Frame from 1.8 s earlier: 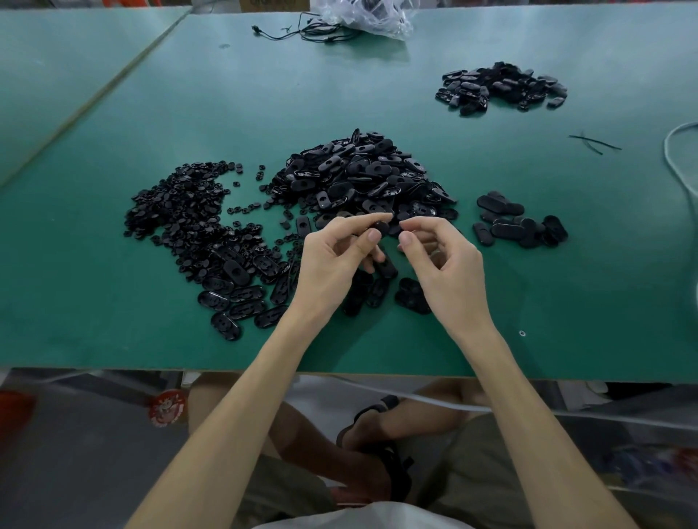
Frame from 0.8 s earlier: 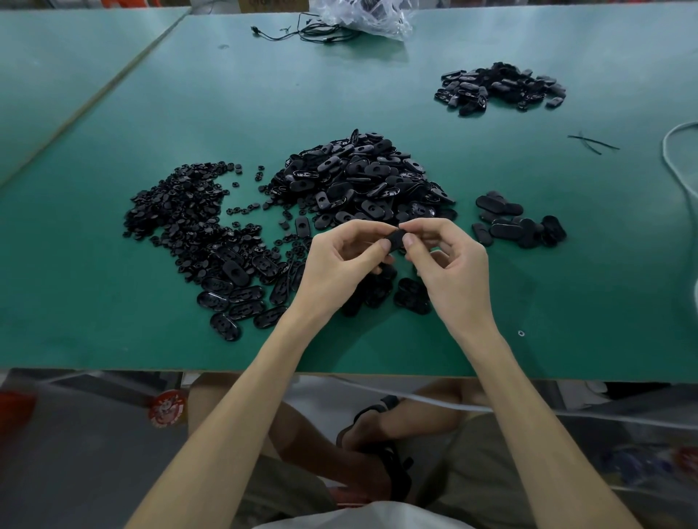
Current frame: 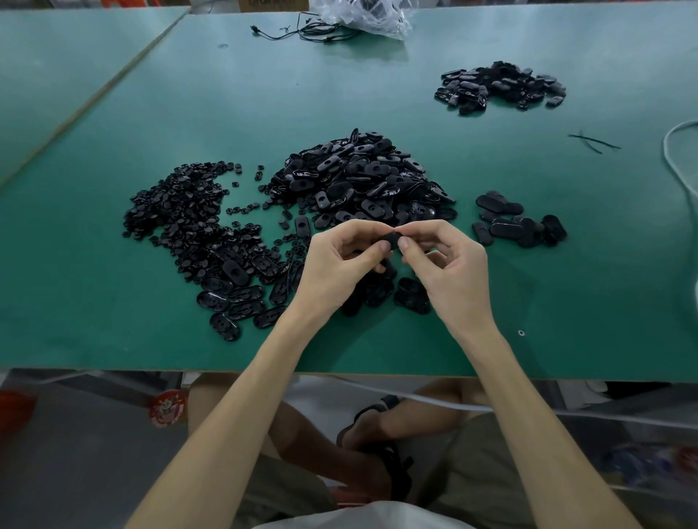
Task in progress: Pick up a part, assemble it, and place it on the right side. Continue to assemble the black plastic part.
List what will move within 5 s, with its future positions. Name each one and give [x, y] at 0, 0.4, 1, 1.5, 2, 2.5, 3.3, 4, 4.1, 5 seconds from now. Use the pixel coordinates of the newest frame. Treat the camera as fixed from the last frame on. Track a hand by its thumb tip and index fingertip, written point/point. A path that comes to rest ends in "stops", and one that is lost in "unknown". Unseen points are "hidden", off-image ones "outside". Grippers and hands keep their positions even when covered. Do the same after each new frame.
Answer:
black oval plastic part: [392, 240] [379, 245] [384, 241] [434, 211] [504, 221] stops
black oval plastic part: hidden hidden hidden [434, 264] [434, 264] [439, 259] [443, 247] [449, 248] [450, 249] [401, 246]
left hand: [384, 247]/[387, 234] [375, 253]/[383, 241] [382, 246]/[387, 233] [370, 235]/[379, 216] [363, 239]/[381, 230] [361, 239]/[377, 234] [264, 237]/[255, 233] [283, 216]/[290, 211] [284, 216]/[291, 214] [369, 235]/[380, 226]
right hand: [403, 243]/[398, 232] [394, 250]/[391, 240] [401, 250]/[390, 247] [448, 231]/[443, 202] [479, 238]/[509, 213] [415, 246]/[420, 246] [413, 239]/[418, 232] [421, 229]/[418, 234] [421, 229]/[416, 234] [416, 238]/[415, 232]

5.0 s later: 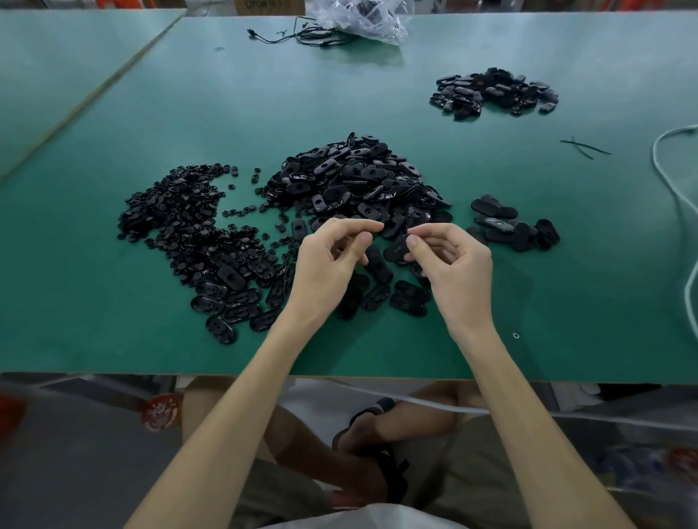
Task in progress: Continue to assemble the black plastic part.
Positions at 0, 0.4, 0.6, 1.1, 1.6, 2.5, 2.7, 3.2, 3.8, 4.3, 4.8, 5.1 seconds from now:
black oval plastic part: [397, 249] [393, 246] [393, 245] [391, 248] [387, 241] [386, 241] [385, 241] [385, 241] [381, 242] [379, 244] [376, 241] [376, 236]
left hand: [365, 238]/[376, 229] [361, 238]/[368, 230] [362, 236]/[366, 232] [377, 248]/[381, 245] [375, 249]/[377, 244] [377, 248]/[377, 244] [378, 250]/[376, 247] [376, 249]/[373, 247] [375, 251]/[373, 247] [373, 251]/[370, 249] [374, 247]/[364, 233] [374, 245]/[374, 226]
right hand: [412, 241]/[410, 234] [408, 242]/[410, 235] [408, 241]/[407, 232] [406, 242]/[402, 233] [384, 259]/[387, 228] [387, 260]/[394, 223] [388, 260]/[388, 229] [386, 260]/[393, 227] [390, 259]/[391, 235] [388, 261]/[388, 238] [389, 258]/[390, 235] [389, 255]/[390, 231]

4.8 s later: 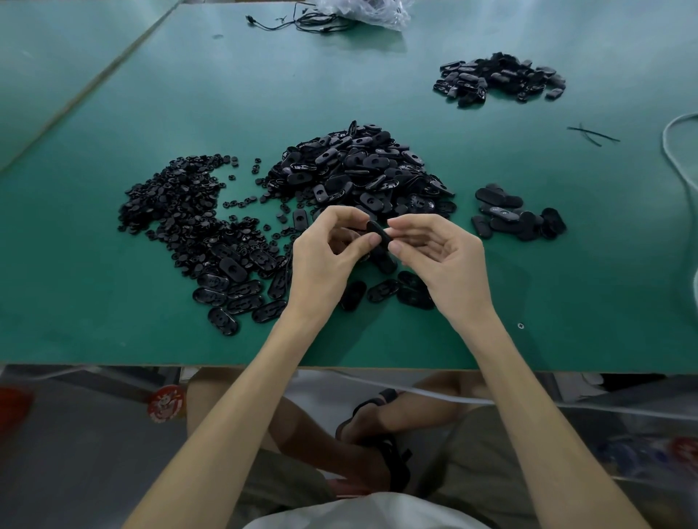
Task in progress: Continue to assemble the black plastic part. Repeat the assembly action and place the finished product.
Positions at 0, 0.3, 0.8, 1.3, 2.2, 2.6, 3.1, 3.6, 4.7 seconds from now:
black oval plastic part: [378, 231] [377, 225] [377, 229] [379, 237] [380, 240] [379, 240] [466, 209] [498, 235] [498, 235]
left hand: [376, 238]/[366, 223] [377, 236]/[376, 216] [376, 238]/[378, 224] [382, 247]/[387, 233] [383, 246]/[386, 231] [381, 247]/[383, 234] [353, 234]/[352, 205] [352, 232]/[347, 212] [360, 224]/[359, 222]
right hand: [391, 249]/[392, 226] [391, 245]/[392, 221] [396, 237]/[395, 222] [393, 245]/[395, 230] [395, 236]/[397, 227] [394, 241]/[393, 230] [473, 227]/[477, 207] [467, 231]/[492, 198] [397, 241]/[394, 228]

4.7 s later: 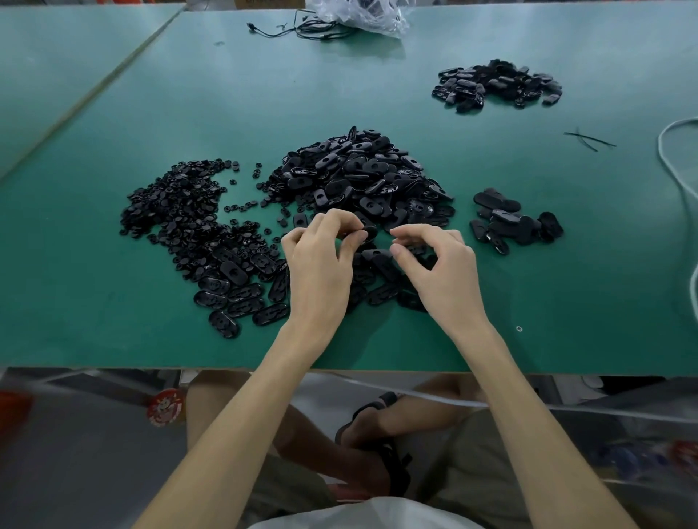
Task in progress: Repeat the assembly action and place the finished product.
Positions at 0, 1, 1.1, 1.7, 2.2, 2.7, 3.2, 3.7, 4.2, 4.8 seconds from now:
black oval plastic part: [366, 231] [379, 233] [387, 230] [386, 237] [387, 240] [387, 238] [391, 237] [389, 234] [397, 227] [399, 226]
left hand: [360, 230]/[358, 228] [366, 235]/[367, 229] [367, 238]/[374, 228] [277, 231]/[284, 219] [278, 248]/[273, 249] [323, 224]/[324, 223] [371, 228]/[370, 224] [360, 219]/[364, 235] [357, 225]/[367, 215] [370, 232]/[375, 222]
right hand: [396, 247]/[394, 234] [399, 237]/[411, 204] [396, 236]/[397, 217] [400, 241]/[397, 237] [401, 243]/[398, 240] [401, 241]/[398, 237] [404, 240]/[401, 232] [401, 237]/[400, 230] [404, 237]/[409, 228] [401, 240]/[404, 223]

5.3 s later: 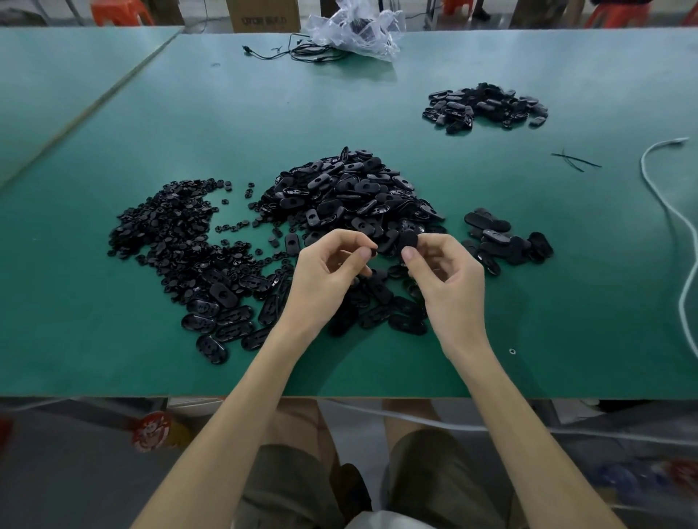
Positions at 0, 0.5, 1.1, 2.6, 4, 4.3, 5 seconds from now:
black oval plastic part: [407, 242] [401, 255] [391, 254] [373, 245] [382, 264] stops
left hand: [366, 251]/[371, 250] [373, 256]/[378, 252] [379, 258]/[375, 255] [370, 249]/[374, 237] [381, 267]/[387, 253] [375, 271]/[383, 258] [381, 266]/[387, 250]
right hand: [406, 250]/[408, 244] [408, 255]/[407, 239] [401, 255]/[403, 256] [387, 264]/[388, 261] [397, 259]/[397, 254] [390, 264]/[394, 259] [395, 259]/[397, 254]

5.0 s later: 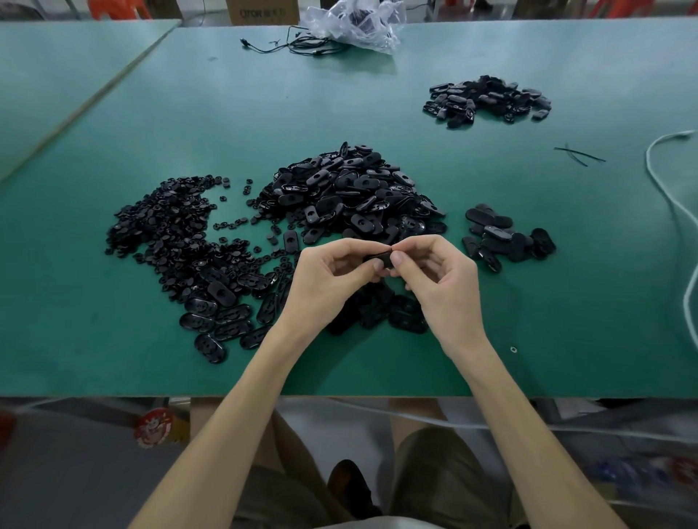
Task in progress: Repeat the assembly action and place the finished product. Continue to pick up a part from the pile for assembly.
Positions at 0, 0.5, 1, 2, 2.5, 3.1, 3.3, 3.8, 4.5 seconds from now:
black oval plastic part: [378, 260] [377, 257] [463, 226] [467, 234] stops
tiny black plastic insert: hidden hidden hidden hidden hidden hidden hidden [344, 239] [369, 245]
left hand: [379, 265]/[385, 248] [375, 262]/[381, 249] [356, 253]/[370, 242] [323, 252]/[344, 243] [330, 248]/[356, 243] [275, 248]/[274, 246] [270, 247]/[271, 244] [333, 240]/[346, 234] [361, 248]/[363, 241]
right hand: [394, 257]/[396, 252] [388, 264]/[391, 249] [455, 247]/[467, 223] [371, 271]/[368, 254] [401, 258]/[386, 250] [390, 265]/[386, 252] [391, 262]/[387, 250] [397, 262]/[389, 244] [393, 260]/[394, 230]

